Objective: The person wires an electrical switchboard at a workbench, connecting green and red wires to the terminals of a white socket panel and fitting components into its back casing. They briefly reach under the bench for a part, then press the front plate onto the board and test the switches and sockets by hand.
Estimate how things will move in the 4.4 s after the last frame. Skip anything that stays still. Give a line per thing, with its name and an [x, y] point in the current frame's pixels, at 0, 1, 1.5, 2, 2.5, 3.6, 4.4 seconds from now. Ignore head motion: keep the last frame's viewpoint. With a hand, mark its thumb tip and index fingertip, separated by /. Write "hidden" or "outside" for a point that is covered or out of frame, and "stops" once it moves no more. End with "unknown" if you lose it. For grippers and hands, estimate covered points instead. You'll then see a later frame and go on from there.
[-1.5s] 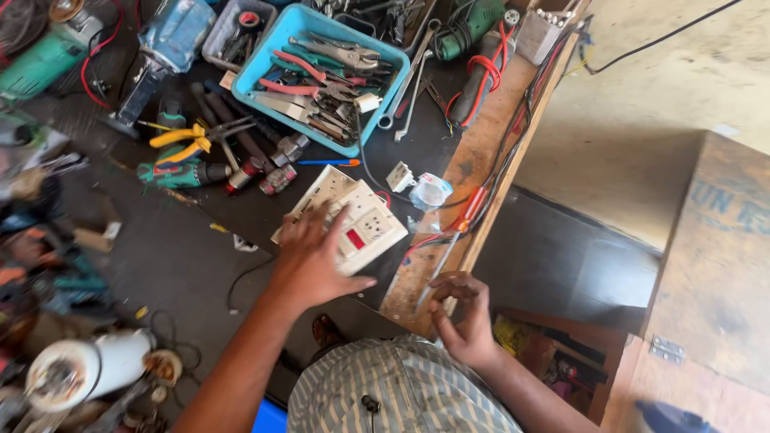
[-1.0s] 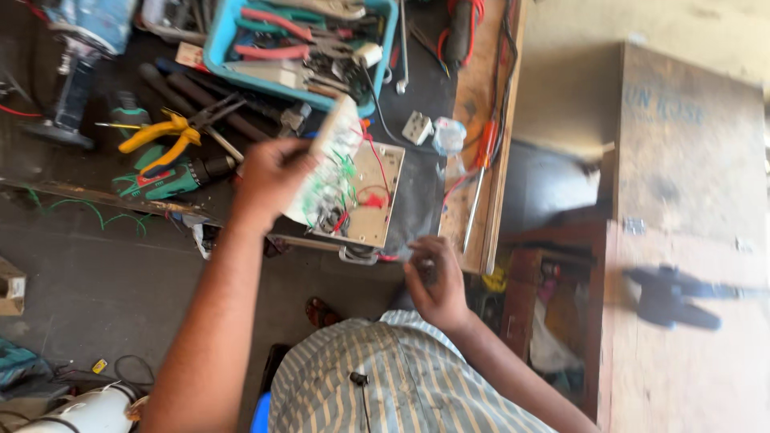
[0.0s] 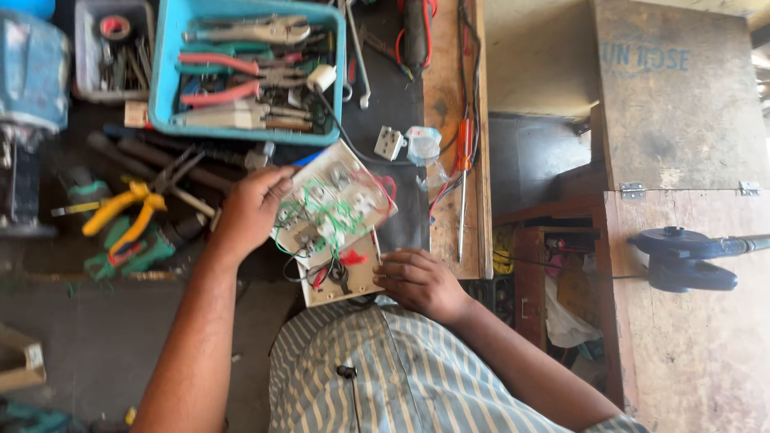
white switchboard front panel with wiring: [331, 207] [331, 204] [331, 204] [331, 204] [340, 199] stops
yellow tester screwdriver: [79, 208] [70, 203] [107, 214] [102, 216] [287, 253] [275, 218] [266, 226]
left hand: [291, 177]/[294, 164] [77, 196]/[69, 183] [92, 217]/[103, 202] [143, 253]/[165, 250] [323, 258]/[318, 247] [300, 232]/[302, 225] [286, 228]/[270, 200]
right hand: [384, 294]/[378, 280] [400, 239]/[403, 233] [408, 235]/[388, 214] [386, 223]/[393, 207] [387, 233]/[393, 226] [388, 238]/[397, 214] [352, 243]/[359, 263]

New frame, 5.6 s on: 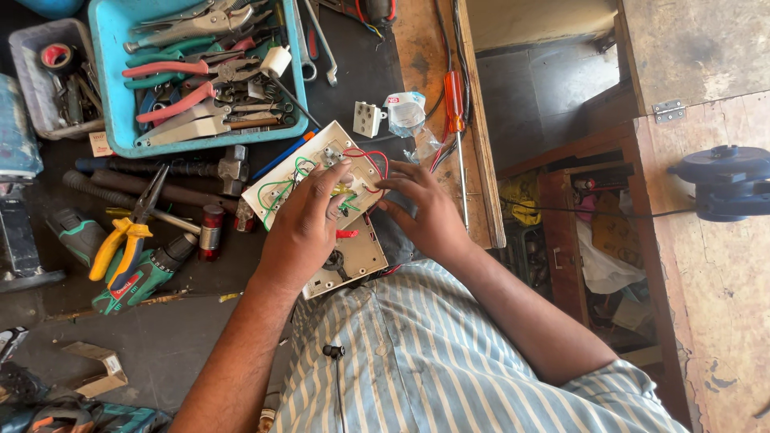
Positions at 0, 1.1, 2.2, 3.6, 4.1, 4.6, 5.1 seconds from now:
yellow tester screwdriver: [340, 190] [339, 186] hidden [346, 186] [355, 173] [349, 184] [352, 171]
left hand: [338, 203]/[347, 161] [348, 197]/[345, 150] [359, 190]/[371, 151] [359, 192]/[369, 152] [358, 182]/[364, 146] [361, 193]/[366, 149] [358, 181]/[363, 138]
right hand: [379, 207]/[381, 183] [368, 214]/[373, 192] [370, 213]/[374, 191] [358, 197]/[369, 176] [376, 189]/[368, 169] [377, 204]/[378, 186] [375, 203]/[378, 192]

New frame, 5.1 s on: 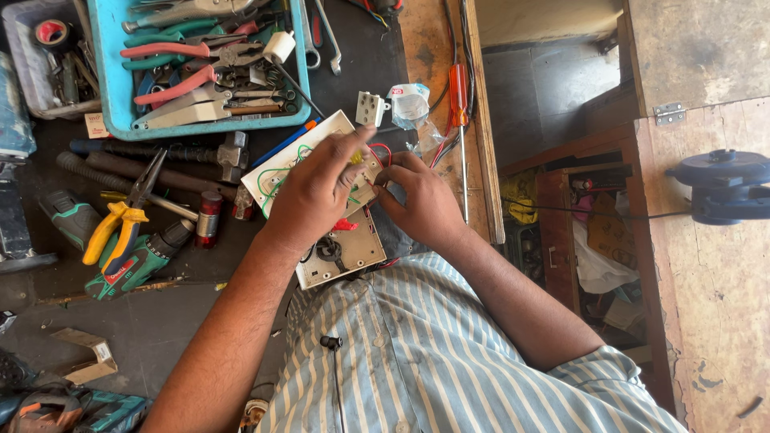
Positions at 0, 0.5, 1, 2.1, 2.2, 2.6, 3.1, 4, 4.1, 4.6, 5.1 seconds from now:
white switchboard front panel with wiring: [313, 172] [312, 172] [312, 172] [313, 171] [314, 172] [313, 174] [315, 176] [317, 177] [317, 178] [310, 192] [305, 195]
yellow tester screwdriver: [356, 159] [362, 163] [366, 160] [372, 157] [372, 156] [367, 162] [362, 183] [355, 212] [355, 214] [300, 230] [274, 216]
left hand: [361, 169]/[370, 125] [360, 175]/[380, 130] [362, 170]/[386, 128] [383, 178]/[399, 131] [382, 163]/[388, 128] [373, 174]/[386, 129] [385, 174]/[383, 140] [353, 205]/[353, 202] [347, 217]/[354, 204] [318, 252]/[308, 218] [310, 219]/[298, 189]
right hand: [377, 193]/[381, 182] [378, 193]/[380, 179] [376, 192]/[379, 181] [381, 193]/[381, 176] [379, 191]/[381, 177] [381, 193]/[384, 179] [383, 201]/[385, 180] [372, 212]/[391, 190] [372, 214]/[392, 193] [361, 223]/[385, 206] [363, 209]/[376, 186]

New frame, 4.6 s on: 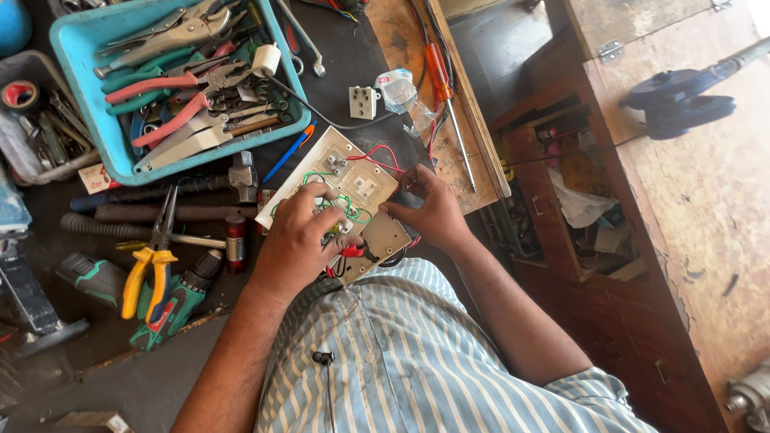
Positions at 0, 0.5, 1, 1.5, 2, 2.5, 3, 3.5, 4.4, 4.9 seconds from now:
yellow tester screwdriver: [336, 227] [318, 216] [288, 199] [295, 192] [291, 195] [303, 192] [275, 181] [288, 174] [301, 177] [301, 177]
cream socket module: [363, 188] [366, 189] [368, 191] [374, 196] [370, 191] [367, 190] [358, 172] [367, 189] stops
left hand: [358, 243]/[340, 214] [352, 211]/[333, 185] [299, 192]/[295, 165] [300, 193]/[299, 167] [293, 198]/[292, 168] [295, 193]/[295, 169] [294, 161]/[284, 151] [312, 177]/[291, 175] [321, 179]/[304, 177] [318, 178]/[301, 173]
right hand: [383, 209]/[401, 187] [382, 196]/[385, 172] [389, 201]/[388, 181] [388, 201]/[394, 188] [377, 206]/[376, 154] [378, 204]/[378, 148] [379, 190]/[373, 160] [361, 170]/[372, 167] [364, 177]/[373, 173] [356, 191]/[368, 152]

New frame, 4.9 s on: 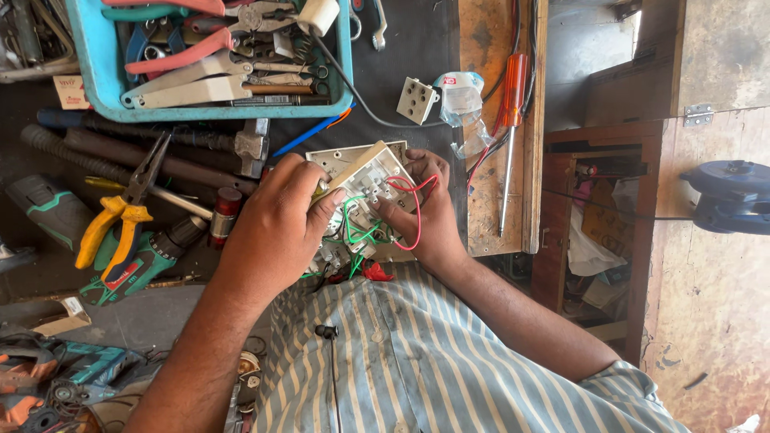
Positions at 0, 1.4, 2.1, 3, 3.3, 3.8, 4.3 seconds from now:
white switchboard front panel with wiring: [355, 210] [353, 221] [321, 202] [315, 190] stops
yellow tester screwdriver: [321, 186] [294, 223] [248, 191] [389, 221] [431, 230] [390, 227] [344, 327]
cream socket module: [391, 202] [396, 183] [415, 167] [443, 205] [452, 219] [440, 211] [396, 295]
clear plastic wrapper with blue and red print: [460, 96] [460, 96] [460, 96] [460, 96] [461, 96] [465, 161] [407, 281]
left hand: [340, 194]/[322, 180] [328, 227]/[309, 211] [281, 186]/[262, 167] [421, 228]/[422, 223] [449, 243]/[449, 203] [428, 222]/[437, 194] [377, 316]/[374, 285]
right hand: [377, 205]/[404, 164] [429, 212]/[426, 182] [415, 191]/[428, 158] [486, 148]/[495, 129] [475, 119]/[500, 95] [475, 182]/[491, 183] [429, 295]/[437, 289]

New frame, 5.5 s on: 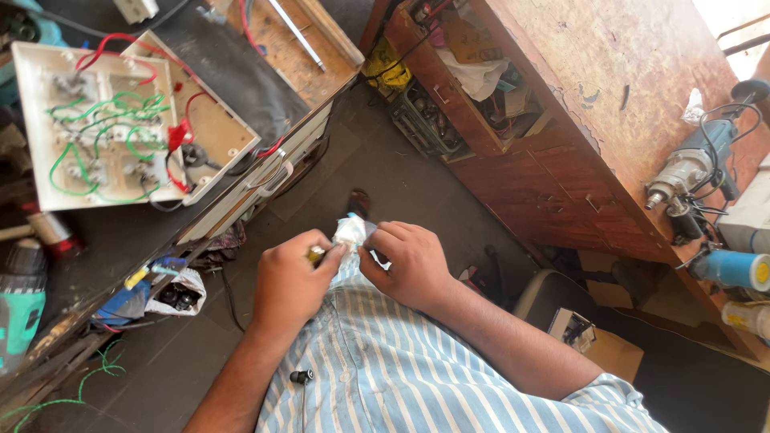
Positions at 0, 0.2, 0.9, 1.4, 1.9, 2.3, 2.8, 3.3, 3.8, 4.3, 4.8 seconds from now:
yellow tester screwdriver: [316, 255] [363, 213] [478, 117] [449, 113] [420, 81] [469, 29] outside outside outside outside outside
cream socket module: [350, 232] [396, 201] [489, 123] [471, 124] [441, 91] [492, 44] outside outside outside hidden hidden
clear plastic wrapper with blue and red print: [350, 236] [397, 202] [485, 125] [468, 130] [437, 100] [487, 52] outside [654, 1] outside hidden hidden
blue cardboard box: hidden hidden hidden hidden hidden [510, 87] [622, 32] [670, 15] [667, 25] [670, 22] [650, 14]
left hand: [343, 249]/[329, 251] [384, 211]/[372, 204] [503, 135]/[497, 104] [473, 120]/[470, 109] [443, 87]/[437, 81] [491, 41]/[489, 35] outside outside outside [640, 14]/[642, 18] outside
right hand: [363, 254]/[374, 254] [400, 231]/[412, 211] [474, 140]/[471, 135] [518, 37]/[529, 46] [520, 9]/[544, 29] [515, 107]/[534, 94] [637, 49]/[651, 11] [673, 34]/[685, 14] [665, 53]/[681, 29] [670, 46]/[686, 15] [662, 19]/outside

